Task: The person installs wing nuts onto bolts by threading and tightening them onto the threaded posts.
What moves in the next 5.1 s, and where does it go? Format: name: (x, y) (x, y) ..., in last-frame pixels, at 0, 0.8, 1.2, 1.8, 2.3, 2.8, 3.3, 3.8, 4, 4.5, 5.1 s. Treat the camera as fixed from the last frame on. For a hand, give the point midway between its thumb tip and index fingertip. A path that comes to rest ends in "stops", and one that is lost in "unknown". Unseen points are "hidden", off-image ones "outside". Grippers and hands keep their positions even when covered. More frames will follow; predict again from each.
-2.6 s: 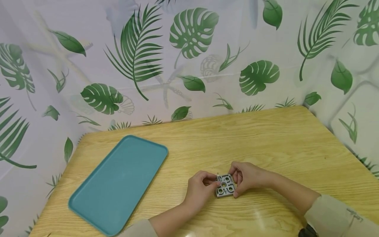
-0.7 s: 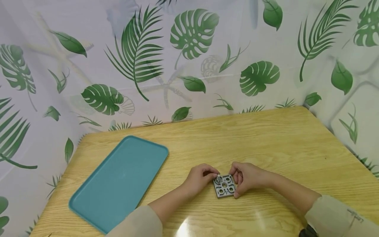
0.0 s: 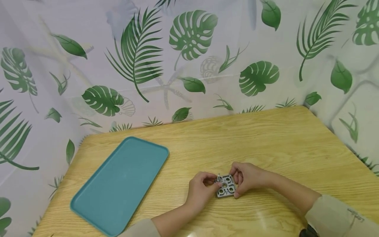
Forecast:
left hand: (223, 174) (219, 169) (223, 175) (223, 169) (220, 176) (222, 175) (222, 170) (218, 171) (221, 177) (221, 174) (221, 166)

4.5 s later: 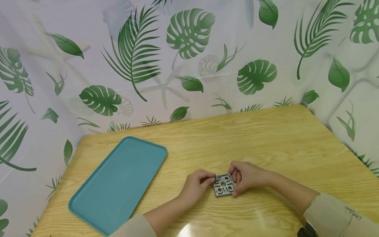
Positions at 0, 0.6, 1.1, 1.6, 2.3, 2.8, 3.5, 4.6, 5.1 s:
left hand: (220, 172) (219, 165) (220, 175) (219, 170) (214, 171) (219, 173) (216, 164) (220, 169) (215, 169)

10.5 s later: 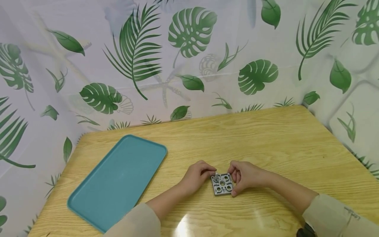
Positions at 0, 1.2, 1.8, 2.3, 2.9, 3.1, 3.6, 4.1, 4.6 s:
left hand: (219, 167) (219, 169) (217, 169) (218, 172) (220, 168) (218, 169) (221, 175) (219, 172) (220, 166)

